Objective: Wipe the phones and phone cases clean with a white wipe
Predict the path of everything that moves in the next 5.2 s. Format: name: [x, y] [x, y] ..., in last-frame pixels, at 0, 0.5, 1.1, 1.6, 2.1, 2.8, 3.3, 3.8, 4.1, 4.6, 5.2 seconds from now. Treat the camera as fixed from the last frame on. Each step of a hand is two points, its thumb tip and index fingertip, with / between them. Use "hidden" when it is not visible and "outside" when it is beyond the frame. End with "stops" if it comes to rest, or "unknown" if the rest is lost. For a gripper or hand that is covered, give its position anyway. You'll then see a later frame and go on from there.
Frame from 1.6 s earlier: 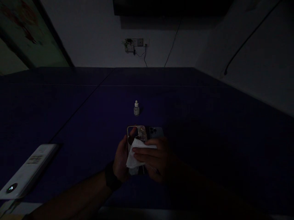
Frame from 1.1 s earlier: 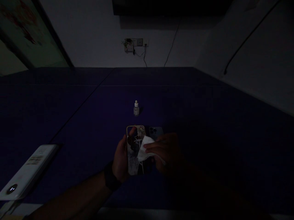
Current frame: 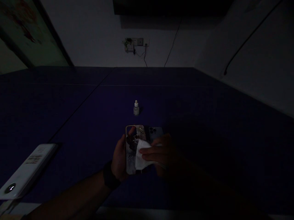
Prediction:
white wipe: [144, 154] [147, 157] [146, 159] [137, 157] [137, 164] [133, 163] [140, 164] [135, 162] [138, 161] [146, 145] [145, 151]
left hand: [127, 133]/[135, 127] [124, 132]/[133, 126] [125, 132]/[135, 127] [126, 132]/[137, 128] [125, 133]/[137, 130] [128, 132]/[143, 135] [127, 133]/[141, 135] [128, 133]/[144, 135] [128, 133]/[143, 136] [128, 133]/[138, 132] [127, 134]/[138, 131]
right hand: [153, 163]/[143, 158] [152, 167]/[143, 163] [152, 167]/[142, 163] [145, 167]/[133, 161] [145, 172]/[133, 166] [141, 175]/[128, 168] [143, 171]/[133, 168] [140, 176]/[128, 168] [141, 173]/[131, 168] [153, 155]/[142, 149] [151, 159]/[140, 154]

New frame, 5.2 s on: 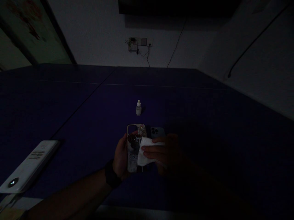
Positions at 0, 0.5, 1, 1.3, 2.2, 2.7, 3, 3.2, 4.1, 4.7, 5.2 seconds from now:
printed phone case: [137, 148] [140, 150] [139, 149] [139, 149] [139, 150] [139, 151] [139, 152] [141, 153] stops
white wipe: [147, 151] [142, 154] [144, 146] [145, 149] [144, 150] [149, 145] [149, 143] [146, 141] [139, 148] [145, 148] [152, 135]
left hand: [129, 134]/[140, 131] [131, 134]/[139, 134] [129, 135]/[138, 133] [130, 135]/[139, 133] [131, 134]/[140, 134] [131, 135]/[141, 133] [130, 134]/[141, 133] [132, 135]/[142, 134] [136, 137]/[144, 140] [135, 136]/[144, 136] [133, 136]/[145, 135]
right hand: [152, 159]/[141, 154] [148, 162]/[136, 158] [149, 159]/[138, 152] [149, 160]/[138, 154] [151, 160]/[140, 154] [155, 154]/[145, 147] [155, 152]/[145, 147] [153, 152]/[143, 145] [147, 162]/[134, 152] [149, 159]/[140, 152] [158, 144]/[149, 138]

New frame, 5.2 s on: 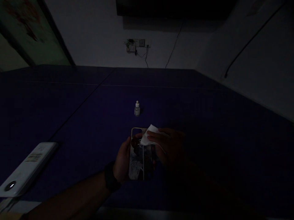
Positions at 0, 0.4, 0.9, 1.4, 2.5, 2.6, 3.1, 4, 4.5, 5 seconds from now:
right hand: [157, 144]/[148, 138] [157, 148]/[147, 143] [156, 143]/[146, 134] [156, 147]/[145, 138] [157, 144]/[145, 134] [155, 147]/[143, 136] [155, 147]/[144, 138] [158, 146]/[149, 140] [156, 147]/[147, 141] [157, 139]/[148, 131]

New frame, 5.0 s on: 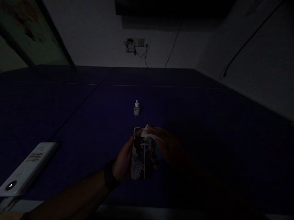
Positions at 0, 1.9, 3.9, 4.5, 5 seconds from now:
printed phone case: [142, 153] hidden hidden [148, 144] [149, 148]
white wipe: [148, 133] [140, 146] [137, 156] [153, 134] [160, 132]
right hand: [157, 138]/[147, 130] [147, 163]/[134, 152] [139, 165]/[130, 157] [147, 167]/[146, 131] [161, 140]/[153, 131]

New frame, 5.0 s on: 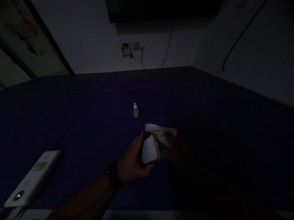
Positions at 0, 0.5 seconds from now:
left hand: [154, 168]/[146, 131] [153, 169]/[148, 138]

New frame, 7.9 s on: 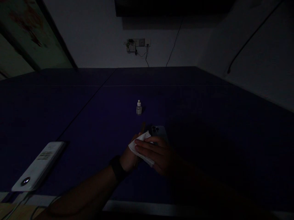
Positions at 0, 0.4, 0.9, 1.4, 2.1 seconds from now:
printed phone case: hidden [137, 136] [153, 144] [148, 148] [148, 150]
white wipe: [141, 147] [137, 153] [159, 137] [155, 138] [157, 135]
left hand: [145, 144]/[151, 145] [142, 147]/[145, 147] [142, 137]/[140, 143] [159, 166]/[152, 133] [156, 170]/[153, 141]
right hand: [145, 159]/[132, 153] [140, 170]/[130, 154] [149, 157]/[156, 128] [148, 168]/[150, 132] [164, 153]/[151, 139]

